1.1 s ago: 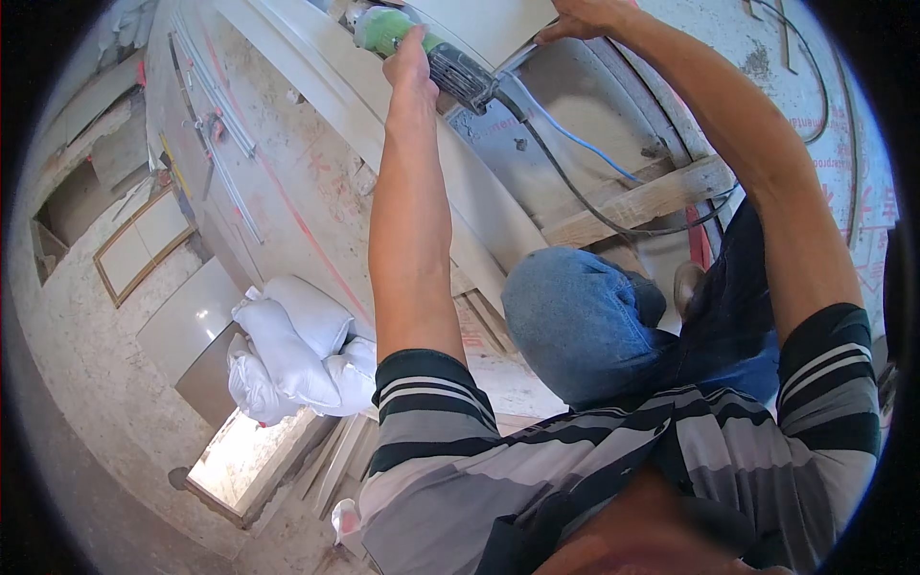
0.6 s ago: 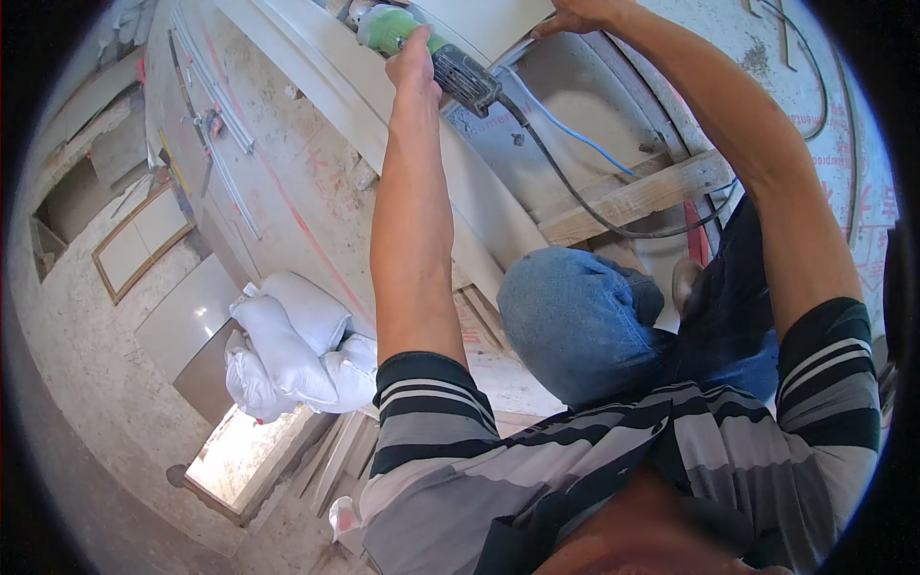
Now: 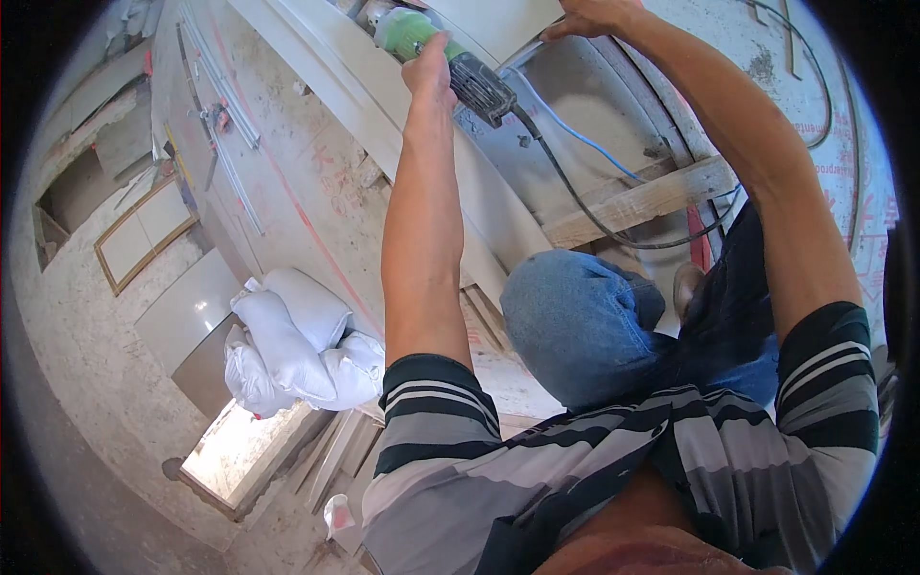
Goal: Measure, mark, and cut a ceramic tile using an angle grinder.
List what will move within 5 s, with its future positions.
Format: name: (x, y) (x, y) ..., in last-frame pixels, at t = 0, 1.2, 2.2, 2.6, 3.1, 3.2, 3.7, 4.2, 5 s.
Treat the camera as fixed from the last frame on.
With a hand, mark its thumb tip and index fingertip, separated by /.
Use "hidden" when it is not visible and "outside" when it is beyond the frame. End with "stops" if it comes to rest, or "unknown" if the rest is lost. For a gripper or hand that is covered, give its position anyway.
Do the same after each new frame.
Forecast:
green and black angle grinder: (443, 59) (451, 76) (466, 88) (473, 95) (484, 105) (485, 107) (493, 114) (504, 127) (511, 139)
left hand: (444, 33)/(437, 42) (455, 47)/(452, 53) (473, 66)/(468, 69) (479, 74)/(471, 75) (491, 83)/(484, 84) (493, 84)/(486, 85) (499, 93)/(490, 91) (513, 107)/(500, 102) (523, 121)/(507, 113)

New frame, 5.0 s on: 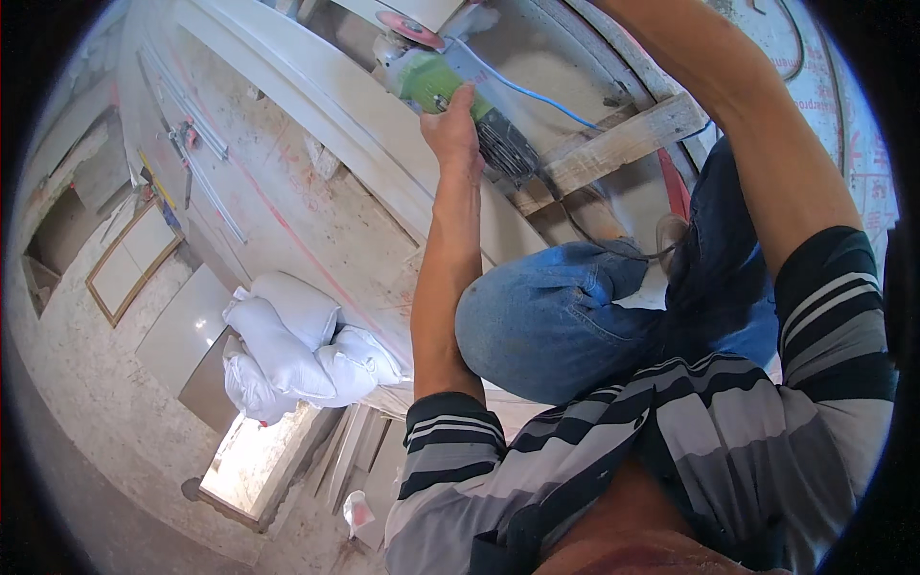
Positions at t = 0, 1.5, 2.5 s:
green and black angle grinder: (460, 108) outside (698, 9)
left hand: (468, 87)/(453, 83) outside outside/(358, 0)
right hand: (483, 1)/outside (690, 106)/(668, 25) (719, 69)/(732, 45)

